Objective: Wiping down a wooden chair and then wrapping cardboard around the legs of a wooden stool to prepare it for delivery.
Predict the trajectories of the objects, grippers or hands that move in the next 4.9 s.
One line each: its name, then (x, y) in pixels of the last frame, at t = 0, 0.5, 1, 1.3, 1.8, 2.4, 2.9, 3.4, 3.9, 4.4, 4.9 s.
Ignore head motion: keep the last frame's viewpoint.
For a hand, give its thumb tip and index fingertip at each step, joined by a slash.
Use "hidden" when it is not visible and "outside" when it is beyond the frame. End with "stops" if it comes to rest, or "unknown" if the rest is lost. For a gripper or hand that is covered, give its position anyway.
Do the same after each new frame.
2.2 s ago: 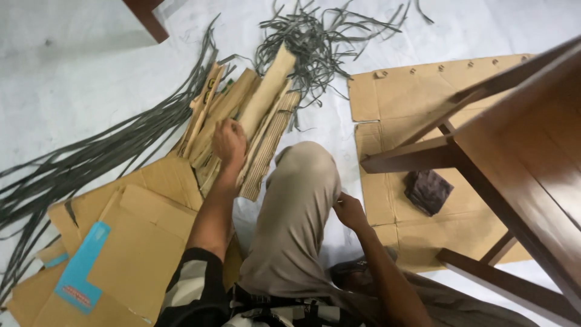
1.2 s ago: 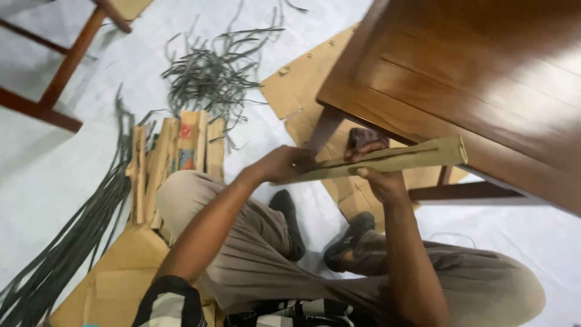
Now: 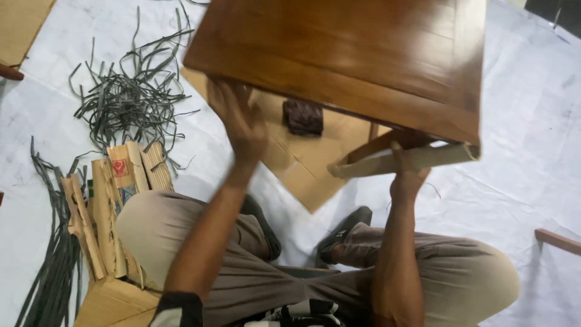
folded brown cardboard sleeve: (406, 161) (345, 135) (325, 148) (336, 148) (309, 142) (304, 136) (306, 141) (307, 147) (288, 156) stops
glossy wooden stool: (345, 55) (326, 39) (321, 35) (318, 39) stops
tangle of short dark strips: (127, 104) (127, 104) (127, 104) (127, 104) (127, 104) (127, 104) (127, 104) (127, 104) (127, 104) (127, 104) (108, 101)
left hand: (256, 105)/(223, 80) (202, 2)/outside (192, 4)/outside (217, 50)/(203, 21) (316, 155)/(299, 126) (309, 155)/(297, 125) (309, 153)/(298, 130) (303, 163)/(290, 138) (272, 160)/(259, 141) (204, 140)/(175, 118) (161, 113)/(120, 84)
right hand: (393, 144)/(414, 138) (332, 130)/(358, 113) (307, 145)/(314, 147) (315, 149)/(319, 150) (317, 149)/(322, 122) (302, 140)/(323, 126) (307, 145)/(329, 127) (300, 151)/(331, 131) (294, 161)/(322, 150) (246, 214)/(256, 194) (250, 221)/(257, 198)

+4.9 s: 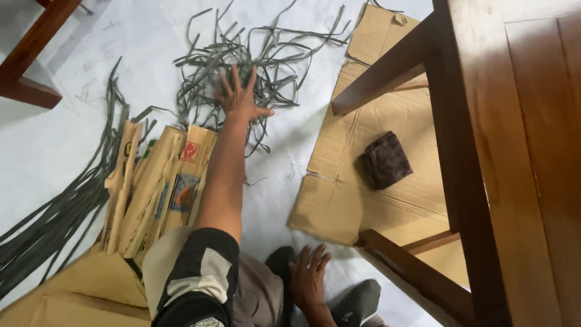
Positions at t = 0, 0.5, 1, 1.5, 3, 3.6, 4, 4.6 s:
folded brown cardboard sleeve: (409, 291) (409, 291) (409, 291) (409, 291) (460, 294) (456, 269) (464, 284) (469, 300)
tangle of short dark strips: (234, 77) (250, 123) (266, 156) (269, 162) stops
dark tying strip: hidden hidden hidden hidden hidden (454, 304) (444, 318) (446, 303)
left hand: (272, 114)/(254, 66) (263, 160)/(261, 134) (303, 183)/(283, 171) (290, 155)/(288, 150) (445, 290)/(438, 235) (445, 269)/(451, 239) (437, 276)/(449, 240) (460, 251)/(450, 247)
right hand: (290, 266)/(308, 247) (291, 260)/(310, 244) (304, 253)/(314, 235) (310, 258)/(317, 242) (441, 286)/(439, 290) (501, 285)/(511, 271) (441, 280)/(446, 270) (442, 273)/(446, 287)

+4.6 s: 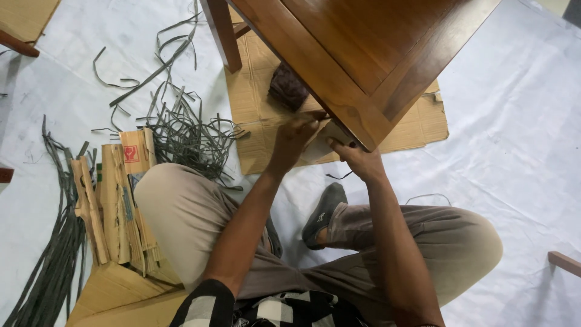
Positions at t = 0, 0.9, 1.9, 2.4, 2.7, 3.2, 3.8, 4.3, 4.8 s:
dark tying strip: (341, 163) (328, 140) (328, 146) (329, 148) (328, 145) (327, 145) (328, 135) (330, 143) (334, 138)
left hand: (324, 117)/(324, 120) (333, 145)/(329, 145) (330, 159)/(327, 159) (322, 159)/(322, 155) (326, 153)/(325, 154) (304, 137)/(323, 136) (329, 144)/(329, 142) (330, 155)/(327, 154) (313, 145)/(313, 148)
right hand: (330, 144)/(338, 153) (350, 151)/(354, 144) (335, 157)/(337, 156) (328, 147)/(326, 152) (332, 153)/(332, 148) (334, 152)/(330, 150) (338, 149)/(336, 149) (338, 159)/(336, 153) (354, 143)/(357, 144)

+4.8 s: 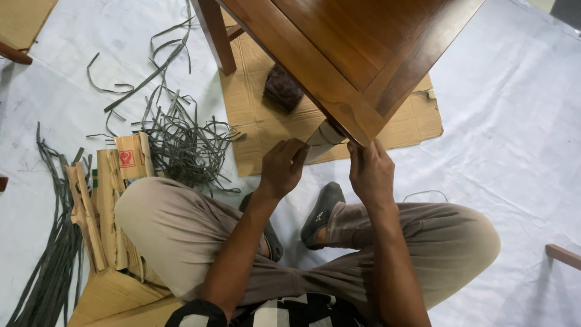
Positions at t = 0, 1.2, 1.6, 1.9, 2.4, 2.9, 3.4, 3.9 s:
left hand: (309, 148)/(309, 150) (333, 149)/(329, 149) (330, 146)/(328, 148) (326, 148)/(327, 152) (325, 150)/(325, 148) (326, 140)/(323, 138) (328, 138)/(327, 137) (337, 149)/(329, 145)
right hand: (349, 145)/(352, 146) (331, 156)/(329, 154) (332, 157)/(332, 152) (333, 155)/(338, 152) (329, 158)/(326, 152) (335, 155)/(338, 153) (330, 160)/(331, 164) (328, 158)/(328, 158)

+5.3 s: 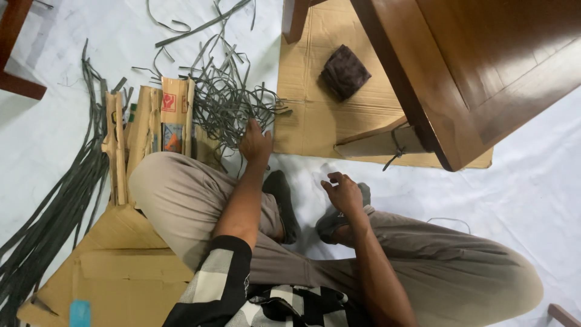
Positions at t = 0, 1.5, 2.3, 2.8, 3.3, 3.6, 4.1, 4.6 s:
dark tying strip: hidden (347, 148) (400, 170) (368, 154) (366, 156) (366, 155) (369, 151) (369, 158)
left hand: (268, 132)/(259, 128) (333, 134)/(331, 132) (377, 122)/(377, 119) (356, 148)/(353, 148) (373, 156)/(368, 160) (369, 161)/(366, 159) (371, 161)/(370, 156) (361, 170)/(360, 167)
right hand: (323, 184)/(330, 178) (373, 167)/(374, 173) (404, 137)/(405, 142) (396, 159)/(393, 167) (367, 164)/(362, 167) (362, 174)/(367, 167) (370, 167)/(371, 165) (375, 164)/(372, 157)

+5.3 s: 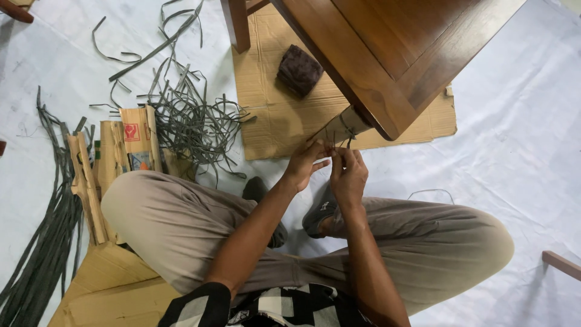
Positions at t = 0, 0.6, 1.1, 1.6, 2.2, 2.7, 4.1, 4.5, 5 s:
left hand: (321, 140)/(328, 142) (328, 155)/(333, 146) (322, 141)/(321, 144) (320, 144)/(320, 144) (326, 146)/(323, 146) (336, 146)/(333, 143) (329, 148)/(332, 141) (331, 144)/(332, 141) (327, 137)/(328, 134)
right hand: (335, 153)/(334, 153) (333, 157)/(331, 153) (349, 147)/(353, 147) (342, 161)/(342, 160) (332, 149)/(334, 148) (334, 150)/(334, 153) (335, 147)/(334, 147) (335, 146)/(335, 147) (344, 151)/(344, 154)

